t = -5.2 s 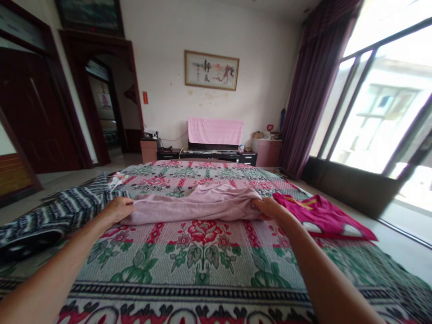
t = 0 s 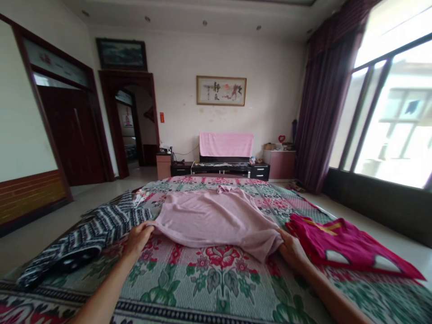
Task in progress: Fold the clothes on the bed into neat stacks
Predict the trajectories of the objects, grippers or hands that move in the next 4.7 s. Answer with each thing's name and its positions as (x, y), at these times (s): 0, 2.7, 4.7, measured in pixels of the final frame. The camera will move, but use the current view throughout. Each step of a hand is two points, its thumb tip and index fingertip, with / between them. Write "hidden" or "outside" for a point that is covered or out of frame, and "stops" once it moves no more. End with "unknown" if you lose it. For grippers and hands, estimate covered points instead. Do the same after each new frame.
left hand: (151, 226)/(155, 224) (169, 230)/(170, 229) (173, 234)/(172, 235)
right hand: (277, 241)/(273, 239) (265, 219)/(267, 223) unknown

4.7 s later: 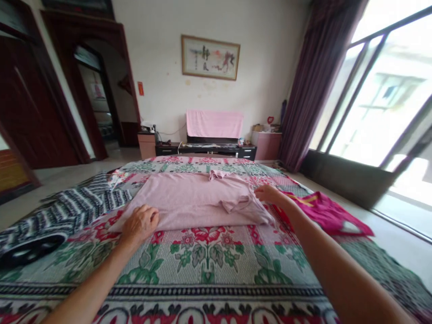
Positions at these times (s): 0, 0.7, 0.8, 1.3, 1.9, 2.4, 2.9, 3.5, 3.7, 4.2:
left hand: (156, 214)/(156, 215) (156, 214)/(156, 214) (155, 214)/(156, 213) (156, 214)/(156, 214) (156, 213)/(157, 215) (156, 213)/(157, 215) (156, 214)/(156, 215) (155, 214)/(156, 214) (156, 214)/(157, 211) (154, 213)/(154, 206)

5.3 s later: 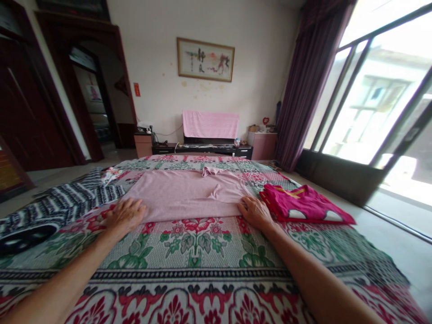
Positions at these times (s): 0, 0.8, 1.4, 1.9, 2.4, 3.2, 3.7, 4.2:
right hand: (239, 203)/(240, 203) (258, 212)/(258, 213) (251, 205)/(251, 204) (259, 208)/(254, 204) (242, 194)/(238, 190) (220, 186)/(218, 185) (228, 186)/(228, 177) (232, 184)/(231, 190)

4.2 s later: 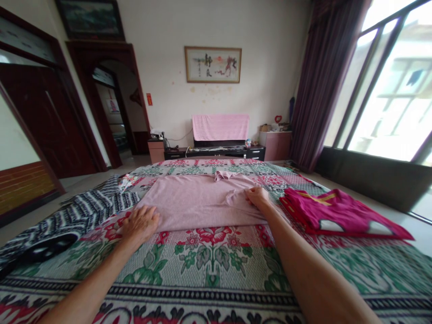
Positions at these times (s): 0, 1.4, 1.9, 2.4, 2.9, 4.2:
left hand: (156, 214)/(156, 209) (156, 214)/(157, 210) (157, 213)/(157, 210) (156, 214)/(156, 210) (156, 214)/(157, 210) (141, 214)/(147, 205)
right hand: (248, 190)/(247, 196) (227, 199)/(224, 197) stops

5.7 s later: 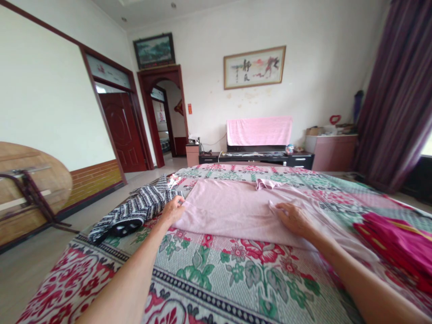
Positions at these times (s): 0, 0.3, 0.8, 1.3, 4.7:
left hand: (181, 207)/(184, 202) (182, 206)/(183, 199) (182, 205)/(182, 197) (181, 205)/(181, 196) (205, 216)/(201, 206)
right hand: (278, 210)/(275, 208) (281, 211)/(277, 210) (269, 211)/(261, 209) (267, 207)/(265, 210) (274, 207)/(270, 210)

